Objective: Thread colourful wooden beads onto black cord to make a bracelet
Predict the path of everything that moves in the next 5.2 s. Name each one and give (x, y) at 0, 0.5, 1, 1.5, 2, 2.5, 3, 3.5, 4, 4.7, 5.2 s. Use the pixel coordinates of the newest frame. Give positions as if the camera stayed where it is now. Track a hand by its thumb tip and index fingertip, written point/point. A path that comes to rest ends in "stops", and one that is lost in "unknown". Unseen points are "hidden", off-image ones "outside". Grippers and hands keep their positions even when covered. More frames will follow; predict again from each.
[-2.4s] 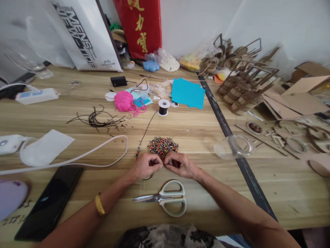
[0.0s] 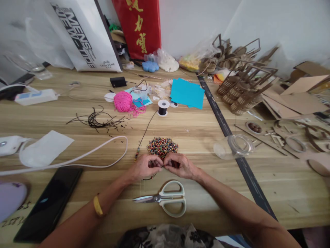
right hand: (165, 168)/(165, 167) (165, 168)/(165, 167) (165, 168)/(164, 169) (165, 170)/(162, 169) (166, 171)/(162, 170) (165, 171)/(162, 169) (165, 170)/(164, 170) (165, 172)/(163, 171) (186, 146)/(183, 156) (182, 146)/(183, 149) (179, 156)/(176, 157)

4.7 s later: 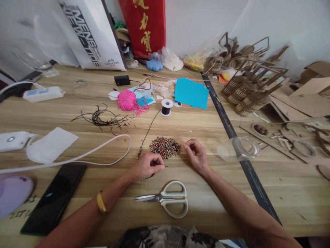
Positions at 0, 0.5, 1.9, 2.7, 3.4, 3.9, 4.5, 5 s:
right hand: (185, 146)/(186, 149) (182, 156)/(179, 157) (183, 158)/(181, 160) (182, 156)/(182, 159) (182, 158)/(181, 161) (182, 162)/(181, 164) (182, 158)/(182, 160) (184, 158)/(181, 159)

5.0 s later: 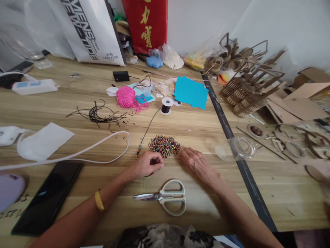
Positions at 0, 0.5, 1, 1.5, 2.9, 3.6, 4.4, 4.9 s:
right hand: (184, 157)/(180, 158) (194, 142)/(192, 144) (199, 136)/(193, 136) (178, 154)/(178, 156) (174, 160)/(172, 160) (169, 165)/(168, 166) stops

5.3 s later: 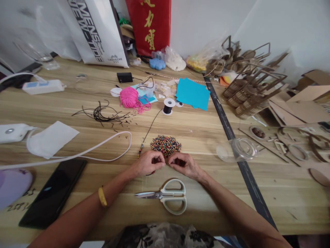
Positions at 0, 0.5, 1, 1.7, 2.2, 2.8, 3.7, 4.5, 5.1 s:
right hand: (170, 165)/(169, 165) (169, 165)/(169, 165) (170, 165)/(168, 165) (169, 165)/(170, 166) (169, 165)/(169, 166) (170, 165)/(170, 165) (170, 163)/(170, 164) (171, 161)/(174, 162) (172, 157)/(173, 162)

